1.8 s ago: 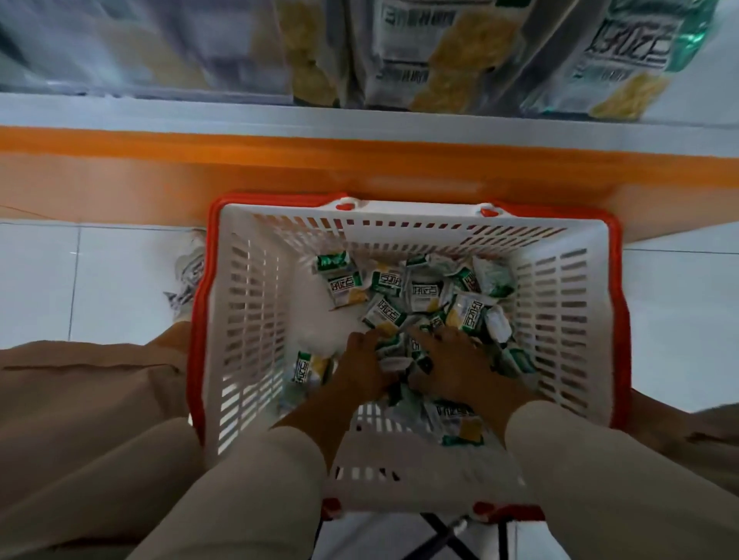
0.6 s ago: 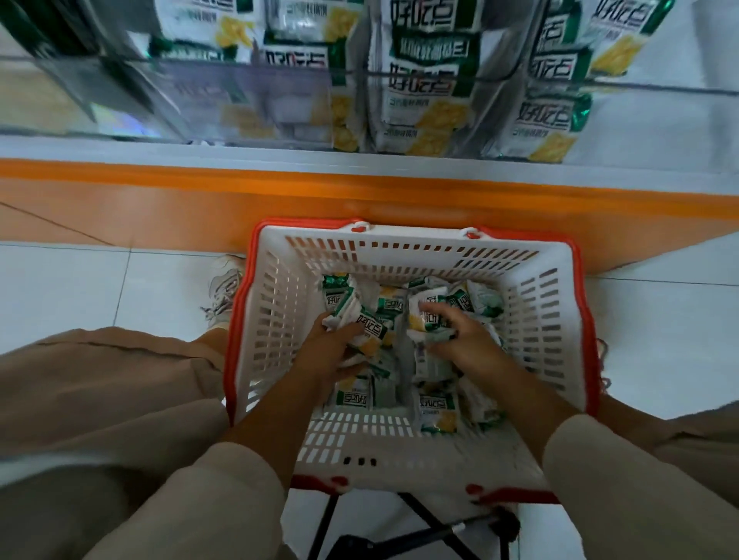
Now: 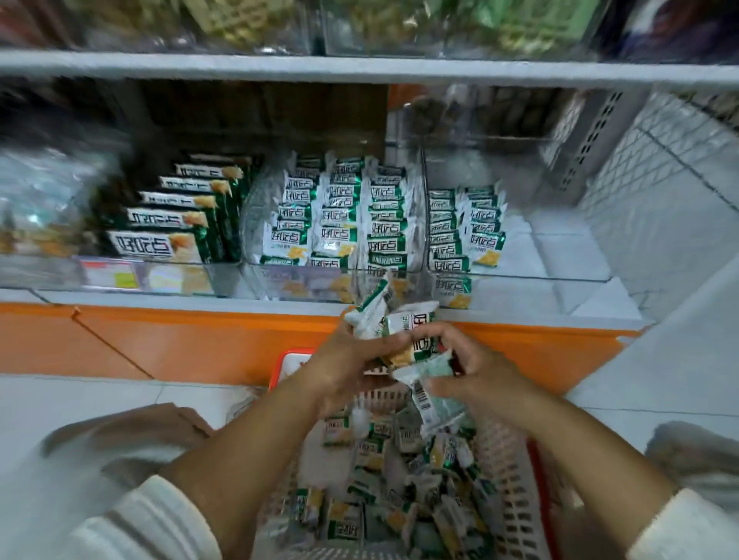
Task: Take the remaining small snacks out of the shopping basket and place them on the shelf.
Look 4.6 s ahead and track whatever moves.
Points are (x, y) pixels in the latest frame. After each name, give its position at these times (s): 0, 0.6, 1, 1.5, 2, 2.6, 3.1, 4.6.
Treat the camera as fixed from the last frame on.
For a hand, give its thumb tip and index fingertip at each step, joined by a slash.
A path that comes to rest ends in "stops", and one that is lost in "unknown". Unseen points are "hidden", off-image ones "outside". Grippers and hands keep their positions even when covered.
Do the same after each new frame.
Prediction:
small green-white cracker packet: (433, 390) (462, 260) (443, 239) (475, 226) (504, 247) (486, 248) hidden hidden
small green-white cracker packet: (410, 331) (407, 235) (404, 230) (419, 223) (403, 206) (407, 201) (445, 207) hidden
small green-white cracker packet: (369, 323) (368, 232) (366, 233) (379, 221) (367, 205) (369, 201) (401, 213) (448, 227)
small green-white cracker packet: (368, 305) (355, 214) (350, 216) (360, 202) (350, 180) (356, 175) (385, 189) (413, 198)
left hand: (411, 342)/(378, 313) (415, 243)/(360, 223) (409, 233)/(342, 233) (424, 227)/(373, 216) (408, 204)/(361, 201) (407, 202)/(368, 199) (444, 216)/(404, 214) (432, 219)/(430, 220)
right hand: (413, 375)/(406, 332) (468, 241)/(486, 224) (407, 262)/(439, 224) (474, 227)/(467, 226) (508, 252)/(518, 234) (491, 257)/(502, 237) (445, 214)/(450, 198) (454, 231)/(460, 216)

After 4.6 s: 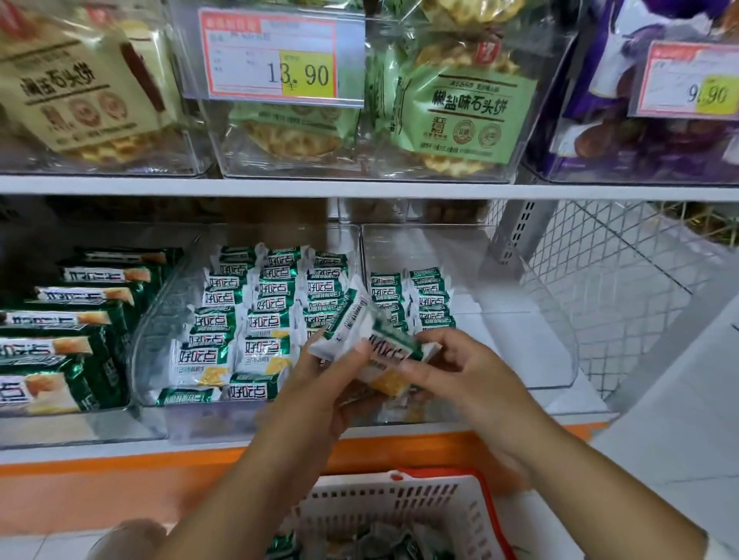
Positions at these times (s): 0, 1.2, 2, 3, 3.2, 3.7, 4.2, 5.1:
small green-white cracker packet: (345, 322) (386, 353) (391, 351) (467, 386) (469, 388) (451, 392) (451, 389) (454, 397)
left hand: (368, 352)/(369, 342) (384, 353)/(391, 354) (387, 347)/(376, 372) (375, 375)/(362, 321) (374, 374)/(361, 321) (380, 379)/(363, 325) (354, 401)/(362, 352) outside
right hand: (397, 362)/(402, 340) (397, 362)/(400, 313) (400, 361)/(390, 343) (466, 386)/(458, 359) (480, 389)/(470, 368) (454, 399)/(439, 366) (451, 401)/(445, 359) outside

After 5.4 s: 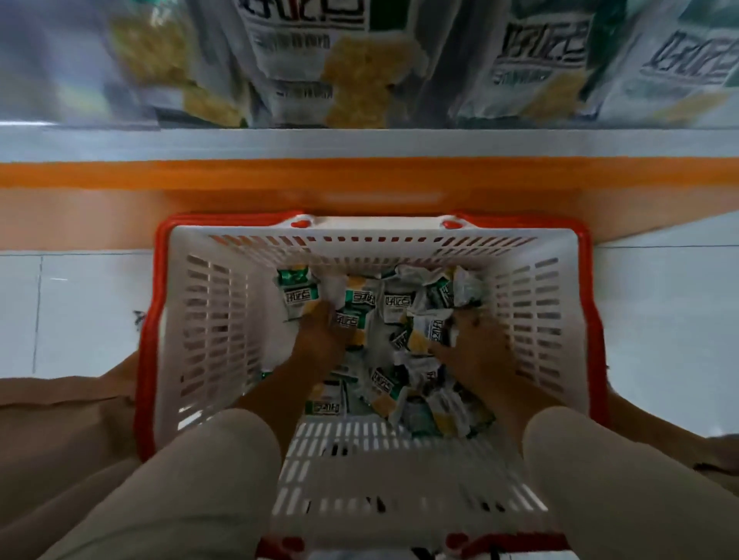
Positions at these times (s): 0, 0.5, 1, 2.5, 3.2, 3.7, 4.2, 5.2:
small green-white cracker packet: (431, 330) (410, 334) (519, 386) hidden hidden outside outside outside
small green-white cracker packet: hidden (365, 310) (354, 281) hidden hidden hidden hidden hidden
small green-white cracker packet: (350, 327) (352, 339) (361, 381) hidden hidden hidden hidden hidden
left hand: (355, 338)/(335, 315) (387, 319)/(363, 336) (434, 356)/(362, 246) unknown
right hand: (424, 337)/(460, 305) (407, 343)/(413, 326) (464, 396)/(484, 255) unknown

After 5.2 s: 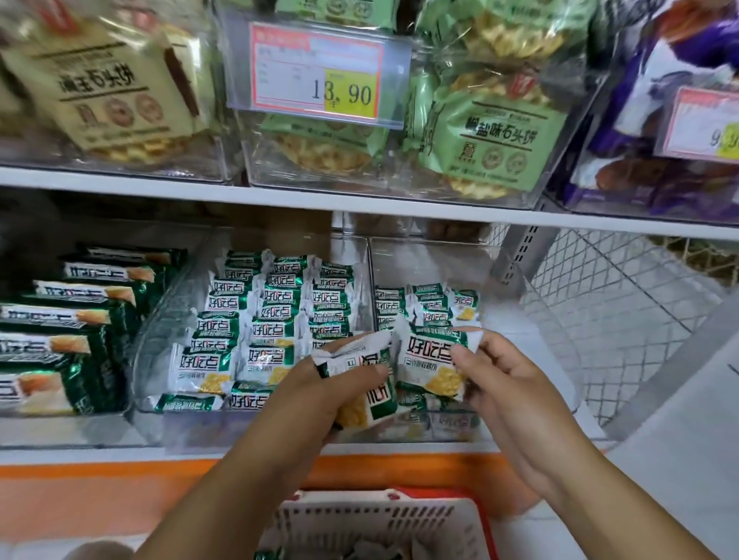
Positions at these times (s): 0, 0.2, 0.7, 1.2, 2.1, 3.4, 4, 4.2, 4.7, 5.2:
small green-white cracker packet: (434, 360) (427, 362) (489, 296) (464, 304) hidden hidden hidden hidden hidden hidden
small green-white cracker packet: (360, 383) (362, 375) (350, 345) (352, 338) (493, 311) (476, 331) stops
small green-white cracker packet: hidden hidden hidden hidden hidden hidden hidden hidden outside (313, 552)
left hand: (394, 366)/(356, 384) (398, 352)/(379, 356) (361, 350)/(359, 320) (353, 354)/(356, 323) (391, 371)/(370, 308) outside outside outside outside outside/(327, 551)
right hand: (450, 349)/(438, 348) (426, 354)/(425, 322) (489, 301)/(489, 282) (470, 308)/(463, 293) (497, 321)/(495, 298) outside outside outside outside outside/(371, 536)

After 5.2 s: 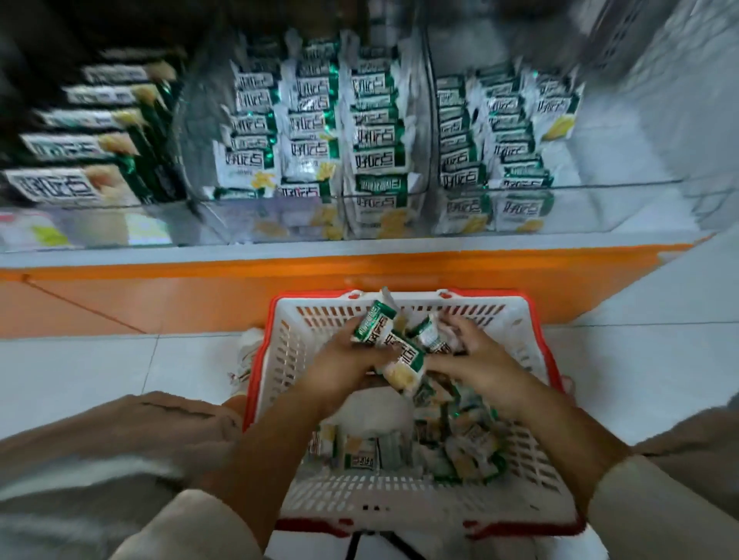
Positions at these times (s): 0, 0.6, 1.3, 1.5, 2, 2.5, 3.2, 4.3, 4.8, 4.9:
small green-white cracker packet: (436, 336) (542, 233) (573, 101) (557, 122) (565, 96) (579, 47) hidden hidden hidden hidden
small green-white cracker packet: (402, 361) (459, 254) (446, 126) (448, 121) (450, 137) (522, 121) (559, 145) hidden hidden hidden
small green-white cracker packet: (376, 323) (427, 188) (415, 66) (416, 66) (419, 79) (393, 110) (414, 132) (588, 128) (572, 153) (573, 160)
left hand: (400, 357)/(389, 324) (467, 235)/(443, 178) (446, 97)/(409, 35) (443, 108)/(426, 41) (444, 111)/(413, 57) (402, 89)/(387, 89) (413, 91)/(404, 110) (441, 172)/(416, 116) (419, 175)/(417, 134) (412, 207)/(419, 173)
right hand: (414, 359)/(428, 315) (532, 246)/(514, 203) (597, 97)/(574, 77) (575, 116)/(548, 102) (531, 85)/(529, 82) (516, 131)/(529, 93) (565, 136)/(553, 114) (610, 122)/(590, 93) (587, 122)/(581, 91) (591, 119)/(584, 96)

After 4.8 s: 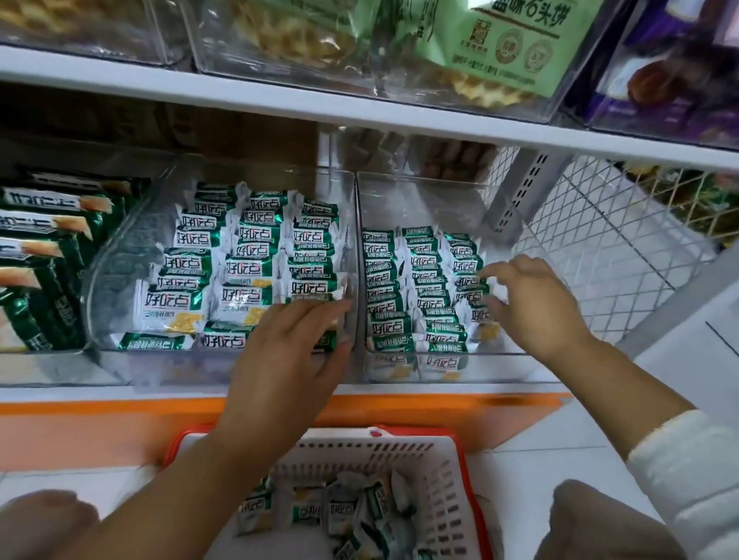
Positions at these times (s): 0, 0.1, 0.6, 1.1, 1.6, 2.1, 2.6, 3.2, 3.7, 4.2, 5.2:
small green-white cracker packet: hidden hidden hidden (345, 557) outside (374, 472) (416, 448) (509, 302) (487, 330) (477, 327) (478, 317)
small green-white cracker packet: hidden hidden hidden hidden hidden (337, 515) (366, 496) (350, 351) (345, 354) (356, 363) (515, 315)
small green-white cracker packet: hidden hidden outside outside outside (284, 499) (322, 451) (302, 316) (305, 320) (315, 324) (334, 334)
left hand: (344, 343)/(345, 303) (336, 379)/(345, 341) outside outside outside (286, 497)/(281, 476) (380, 506)/(338, 419) (362, 351)/(320, 291) (353, 350)/(312, 312) (364, 362)/(327, 307) (365, 356)/(342, 308)
right hand: (487, 295)/(481, 270) (488, 307)/(481, 288) outside outside/(356, 528) outside (352, 494)/(371, 466) (410, 484)/(414, 447) (506, 311)/(499, 284) (486, 326)/(474, 303) (484, 326)/(471, 303) (516, 329)/(503, 294)

